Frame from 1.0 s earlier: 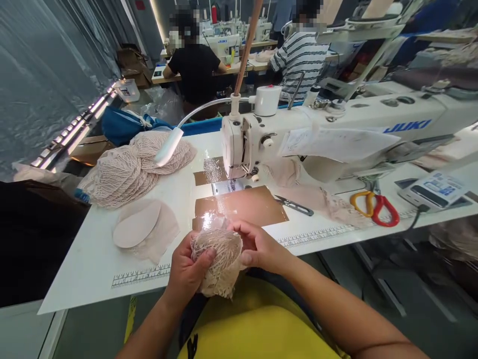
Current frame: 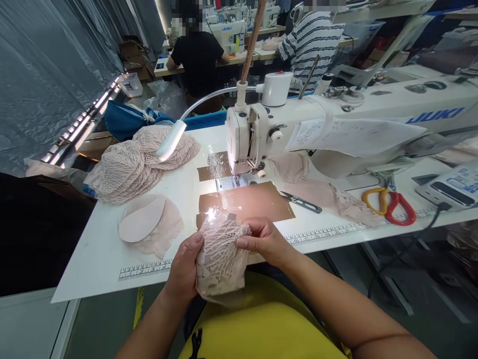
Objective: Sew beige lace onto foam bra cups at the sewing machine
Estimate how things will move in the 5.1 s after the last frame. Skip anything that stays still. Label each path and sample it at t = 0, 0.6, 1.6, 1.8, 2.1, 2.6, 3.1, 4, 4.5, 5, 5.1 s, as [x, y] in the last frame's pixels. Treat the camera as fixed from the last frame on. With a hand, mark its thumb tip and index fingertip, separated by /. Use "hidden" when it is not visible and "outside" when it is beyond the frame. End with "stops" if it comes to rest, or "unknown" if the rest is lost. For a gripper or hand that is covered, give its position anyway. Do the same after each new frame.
beige lace-covered foam bra cup: [222, 254] [227, 245] [238, 258] [240, 254] [238, 248] [221, 229] [217, 194] [215, 186] [214, 185] [219, 206] [226, 223]
left hand: [203, 232]/[217, 229] [191, 232]/[199, 231] [232, 238]/[226, 243] [235, 248]/[230, 242] [236, 235]/[237, 242] [206, 205]/[204, 211] [239, 201]/[236, 209] [233, 192]/[239, 186] [233, 190]/[237, 183] [221, 213]/[238, 214] [224, 222]/[243, 221]
right hand: [236, 245]/[237, 245] [239, 236]/[249, 238] [233, 231]/[232, 228] [236, 233]/[238, 235] [242, 233]/[244, 235] [250, 208]/[248, 207] [254, 193]/[247, 200] [250, 194]/[239, 192] [252, 196]/[240, 193] [251, 195]/[239, 195] [250, 196]/[239, 199]

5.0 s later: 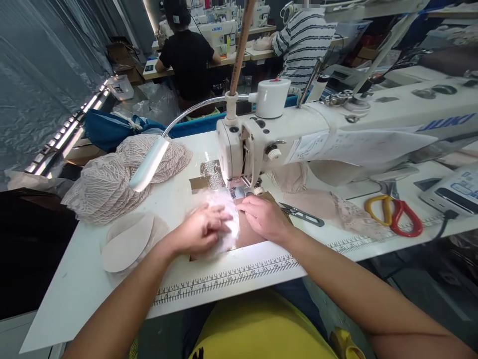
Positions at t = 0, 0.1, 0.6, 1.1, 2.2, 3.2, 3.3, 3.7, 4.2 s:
beige lace-covered foam bra cup: [213, 224] [222, 245] [230, 246] [221, 236] [210, 223] [210, 221] [210, 221] [211, 220] [208, 215]
left hand: [216, 233]/[234, 232] [219, 245]/[239, 243] [234, 227]/[241, 212] [227, 216]/[234, 199] [223, 222]/[225, 225] [230, 232]/[241, 228] [230, 231]/[240, 227] [222, 226]/[237, 214] [218, 219]/[234, 206]
right hand: [248, 210]/[235, 210] [246, 211]/[235, 214] [246, 213]/[236, 210] [245, 206]/[236, 204] [250, 232]/[240, 231] [258, 229]/[246, 228] [257, 229]/[245, 228] [256, 229]/[247, 229] [254, 224]/[245, 224]

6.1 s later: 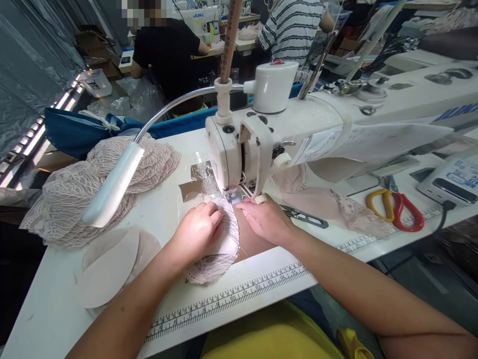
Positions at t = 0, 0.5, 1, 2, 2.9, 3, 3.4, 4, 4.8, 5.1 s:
beige lace-covered foam bra cup: [213, 239] [212, 239] [207, 222] [200, 209] [198, 208] [198, 207] [198, 209] [197, 208] [190, 201] [187, 199]
left hand: [221, 222]/[222, 218] [227, 226]/[233, 212] [218, 221]/[233, 209] [223, 216]/[229, 206] [228, 223]/[233, 211] [228, 223]/[234, 212] [230, 226]/[233, 209] [228, 226]/[233, 219] [222, 209]/[225, 198] [214, 203]/[217, 194]
right hand: [245, 210]/[236, 209] [241, 215]/[233, 213] [242, 214]/[234, 211] [240, 214]/[231, 211] [243, 214]/[234, 210] [242, 214]/[233, 210] [243, 215]/[234, 210] [245, 221]/[235, 219] [242, 215]/[230, 211] [243, 215]/[232, 212]

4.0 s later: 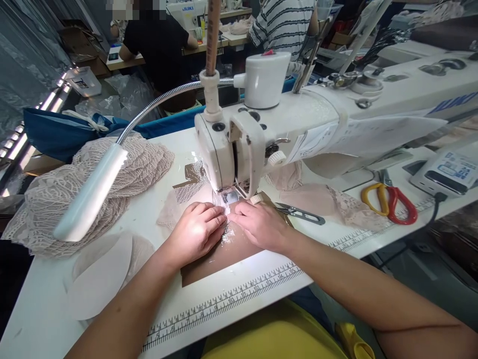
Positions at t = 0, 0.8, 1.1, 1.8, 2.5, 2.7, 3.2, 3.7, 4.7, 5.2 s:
beige lace-covered foam bra cup: [192, 209] [184, 203] [181, 201] [167, 202] stops
beige lace-covered foam bra cup: [106, 273] [106, 273] [106, 273] [118, 299] [220, 270] [219, 250] [222, 251] [219, 243] [211, 239] [208, 238]
left hand: [224, 227]/[229, 220] [217, 210]/[220, 198] [209, 204]/[212, 194] [154, 228]/[143, 208] [214, 248]/[220, 218] [212, 215]/[216, 206] [215, 213]/[219, 207] [223, 224]/[224, 204] [222, 223]/[227, 215] [220, 223]/[233, 216]
right hand: [242, 221]/[231, 219] [238, 215]/[226, 211] [239, 215]/[228, 212] [239, 215]/[228, 213] [236, 232]/[239, 239] [236, 234]/[246, 242] [237, 220]/[235, 222] [235, 217]/[235, 215] [242, 216]/[233, 218] [240, 214]/[232, 215]

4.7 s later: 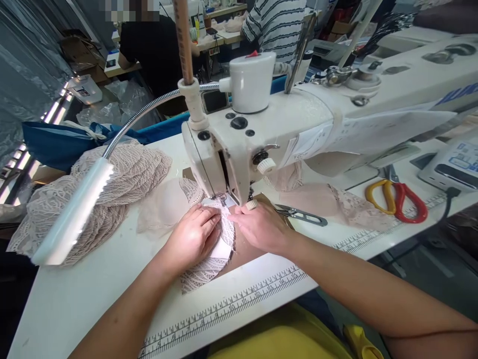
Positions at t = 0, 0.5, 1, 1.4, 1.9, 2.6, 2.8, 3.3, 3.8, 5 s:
beige lace-covered foam bra cup: [210, 244] [208, 243] [207, 240] [206, 233] [201, 223] [197, 215] stops
left hand: [220, 228]/[225, 219] [218, 228]/[231, 220] [217, 225]/[229, 215] [218, 222]/[229, 213] [216, 221]/[223, 209] [216, 225]/[212, 230] [212, 224]/[209, 233] [217, 238]/[225, 220] [219, 236]/[224, 216] [217, 243]/[231, 239]
right hand: [241, 220]/[232, 222] [239, 218]/[231, 219] [239, 216]/[229, 215] [239, 216]/[230, 217] [237, 215]/[225, 213] [240, 217]/[229, 217] [238, 217]/[228, 217] [241, 221]/[227, 218] [241, 218]/[226, 211] [243, 230]/[228, 233]

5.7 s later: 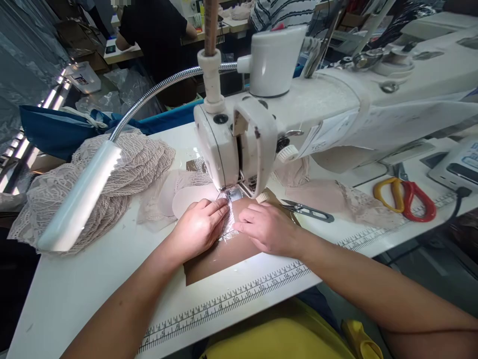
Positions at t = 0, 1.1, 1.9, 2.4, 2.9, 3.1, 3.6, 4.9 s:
beige lace-covered foam bra cup: [201, 206] [193, 199] [206, 223] [203, 221] [205, 220] [204, 220] [202, 213] [190, 202]
left hand: [225, 220]/[232, 210] [216, 210]/[225, 199] [226, 226]/[228, 214] [229, 225]/[233, 212] [233, 223]/[233, 206] [232, 229]/[234, 219] [229, 224]/[232, 209] [218, 210]/[218, 194]
right hand: [246, 228]/[239, 230] [245, 210]/[231, 206] [248, 208]/[235, 207] [247, 211]/[235, 209] [246, 211]/[234, 209] [245, 219]/[233, 219] [246, 222]/[235, 222] [238, 217]/[226, 210]

